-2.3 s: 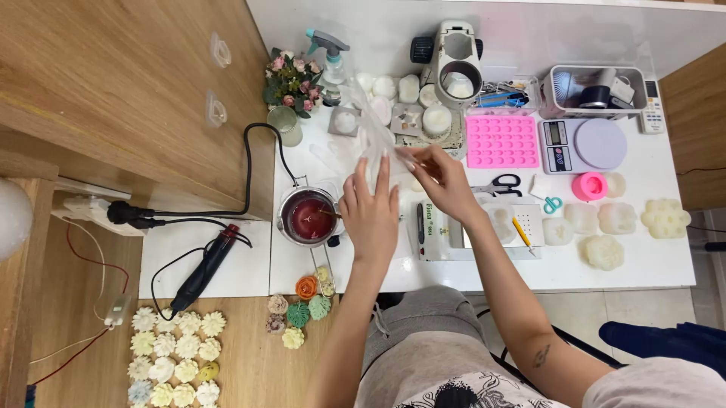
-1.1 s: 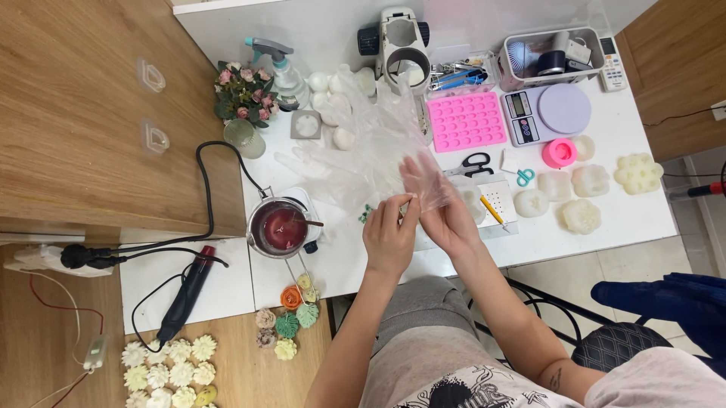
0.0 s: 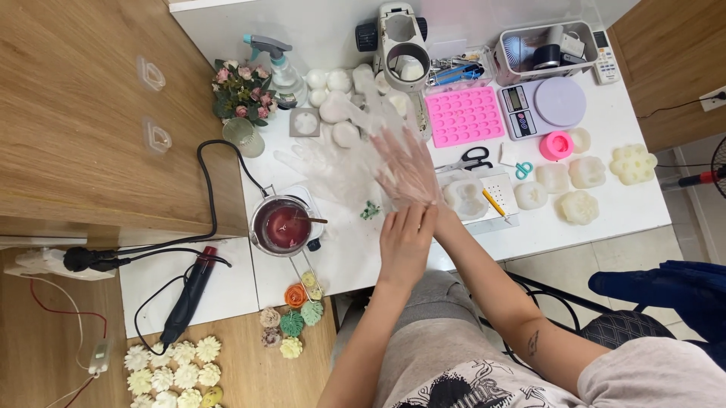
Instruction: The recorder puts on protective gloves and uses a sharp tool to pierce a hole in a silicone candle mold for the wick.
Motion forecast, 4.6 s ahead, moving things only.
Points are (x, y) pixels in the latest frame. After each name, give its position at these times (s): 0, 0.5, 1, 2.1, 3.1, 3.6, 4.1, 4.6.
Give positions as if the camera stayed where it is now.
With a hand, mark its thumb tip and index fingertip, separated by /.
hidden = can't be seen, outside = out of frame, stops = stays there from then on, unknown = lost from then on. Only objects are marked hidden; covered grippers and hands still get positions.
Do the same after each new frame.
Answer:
left hand: (427, 226)/(433, 206) (422, 231)/(417, 220) (462, 238)/(446, 240) (383, 175)/(386, 167) (304, 179)/(284, 154) (290, 197)/(275, 176) (209, 266)/(153, 238) outside/(78, 352)
right hand: (376, 173)/(373, 137) (453, 128)/(402, 101) (491, 112)/(457, 93) (402, 154)/(402, 117) (357, 188)/(355, 175) (323, 208)/(321, 172) (322, 316)/(312, 315) (341, 403)/outside

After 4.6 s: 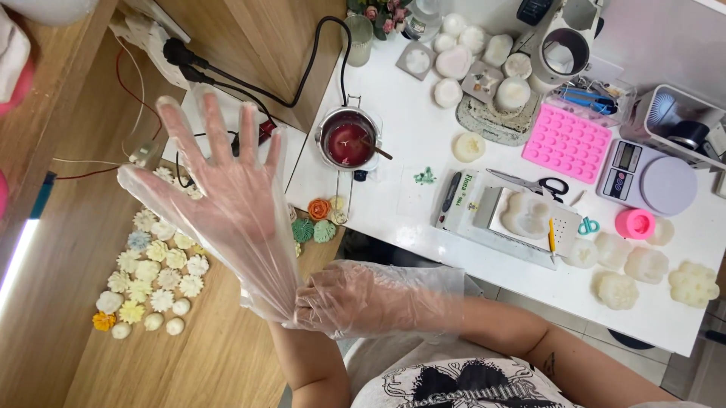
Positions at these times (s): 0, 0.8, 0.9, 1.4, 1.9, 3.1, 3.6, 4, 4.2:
small gold spoon: (378, 150) (378, 150) (367, 142) (372, 137) (357, 140) (362, 149) stops
left hand: (134, 202)/(165, 116) (334, 203)/(321, 199) (346, 207)/(335, 202) (346, 206)/(345, 204) (343, 209)/(341, 208) (305, 174)/(308, 168) (308, 179)/(311, 172) stops
right hand: (322, 313)/(299, 311) (380, 154)/(384, 148) (370, 142)/(372, 138) (383, 124)/(381, 128) (382, 123)/(374, 131) (392, 137)/(385, 145) (390, 147)/(380, 150) stops

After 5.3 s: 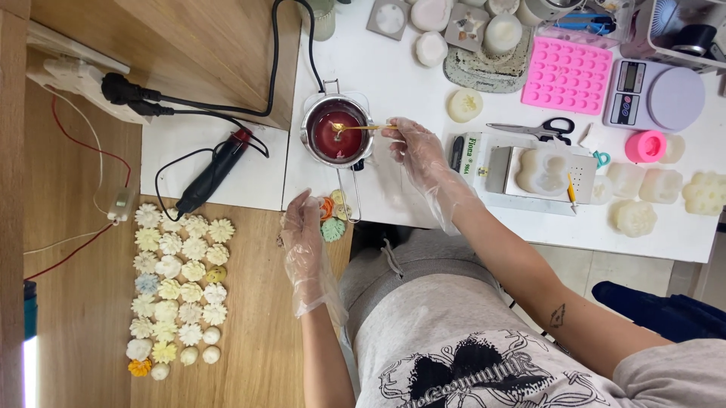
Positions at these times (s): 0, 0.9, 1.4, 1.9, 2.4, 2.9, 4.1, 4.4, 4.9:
small gold spoon: (363, 128) (523, 83) (624, 97) (627, 87) (622, 86) (450, 87) (349, 144) (350, 137) (368, 153)
left hand: (311, 201)/(310, 191) (330, 197)/(322, 185) (372, 186)/(365, 173) (382, 189)/(373, 175) (368, 197)/(360, 184) (341, 199)/(320, 191) (368, 221)/(364, 214) stops
right hand: (399, 120)/(390, 125) (574, 94)/(555, 96) (655, 109)/(643, 111) (657, 94)/(643, 93) (655, 100)/(647, 98) (508, 77)/(486, 81) (379, 121)/(371, 128) (387, 116)/(377, 124) (402, 138)/(392, 143)

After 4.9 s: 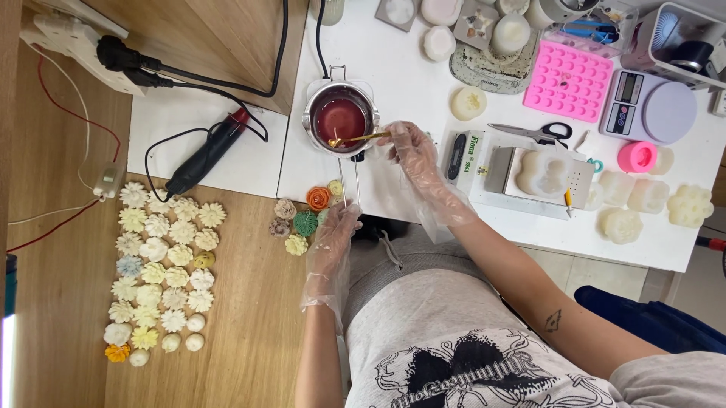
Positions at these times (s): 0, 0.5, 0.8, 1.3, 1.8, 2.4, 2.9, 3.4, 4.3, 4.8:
small steel melting pot with wire handle: (341, 118) (341, 119) (342, 120) (342, 122) (342, 121) (341, 123) (360, 123) (360, 123) (360, 123) (346, 119)
small gold spoon: (362, 138) (361, 139) (357, 143) (358, 148) (365, 143) (360, 135) (483, 89) (646, 99) (614, 74) (374, 125)
left hand: (355, 208)/(352, 203) (356, 206)/(351, 202) (356, 208)/(350, 202) (356, 209)/(351, 203) (355, 207)/(349, 200) (356, 207)/(349, 201) (366, 220)/(353, 205) (352, 232)/(334, 224) (361, 215)/(354, 208) (360, 201)/(365, 195)
right hand: (397, 125)/(387, 131) (395, 132)/(382, 133) (388, 142)/(379, 140) (385, 154)/(379, 144) (393, 134)/(383, 135) (397, 125)/(387, 132) (539, 93)/(525, 100) (692, 108)/(676, 106) (683, 70)/(659, 79) (384, 109)/(379, 112)

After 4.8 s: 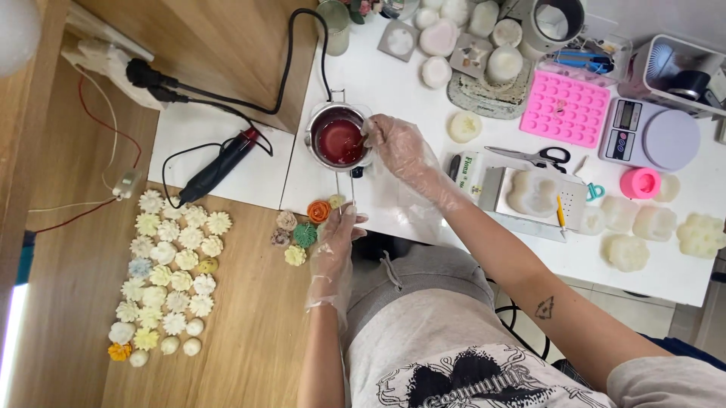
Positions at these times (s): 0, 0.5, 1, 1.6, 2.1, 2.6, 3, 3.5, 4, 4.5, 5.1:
small gold spoon: (361, 139) (360, 135) (345, 149) (343, 132) (350, 136) (358, 130) (355, 138) (349, 145) (351, 130) (358, 133) (360, 128)
left hand: (349, 210)/(355, 206) (353, 212)/(359, 210) (339, 206)/(358, 204) (341, 209)/(356, 211) (329, 200)/(348, 213) (333, 202)/(348, 218) (333, 200)/(349, 220) (336, 198)/(350, 209) (338, 192)/(353, 202) (339, 189)/(353, 219) (343, 188)/(357, 214)
right hand: (369, 124)/(366, 128) (378, 117)/(379, 129) (358, 128)/(366, 137) (348, 124)/(351, 134) (355, 116)/(354, 130) (358, 117)/(357, 126) (353, 117)/(355, 130) (341, 129)/(346, 134) (348, 111)/(353, 120) (356, 112)/(359, 121) (355, 114)/(361, 123)

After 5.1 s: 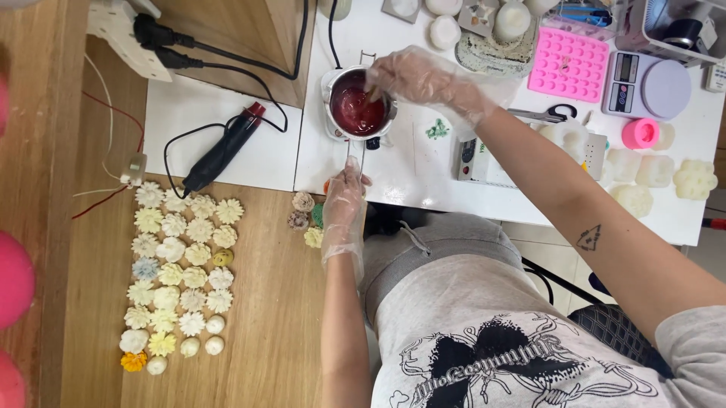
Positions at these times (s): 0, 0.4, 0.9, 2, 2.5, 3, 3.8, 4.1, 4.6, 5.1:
small steel melting pot with wire handle: (361, 103) (364, 102) (364, 100) (370, 109) (372, 109) (367, 109) (394, 106) stops
small gold spoon: (374, 92) (374, 79) (379, 79) (378, 112) (390, 97) (399, 103) (422, 110) (422, 110) (422, 110) hidden
left hand: (354, 160)/(368, 188) (365, 168)/(368, 187) (356, 154)/(371, 184) (356, 157)/(373, 181) (356, 162)/(369, 182) (353, 161)/(365, 180) (331, 166)/(324, 169) (325, 190)/(316, 191) (505, 196)/(519, 174) (511, 202)/(555, 188)
right hand: (367, 78)/(372, 88) (374, 60)/(379, 73) (376, 60)/(377, 77) (377, 99)/(376, 108) (393, 88)/(397, 89) (402, 94)/(402, 92) (489, 183)/(482, 170) (505, 194)/(502, 175) (701, 144)/(690, 125) outside/(706, 122)

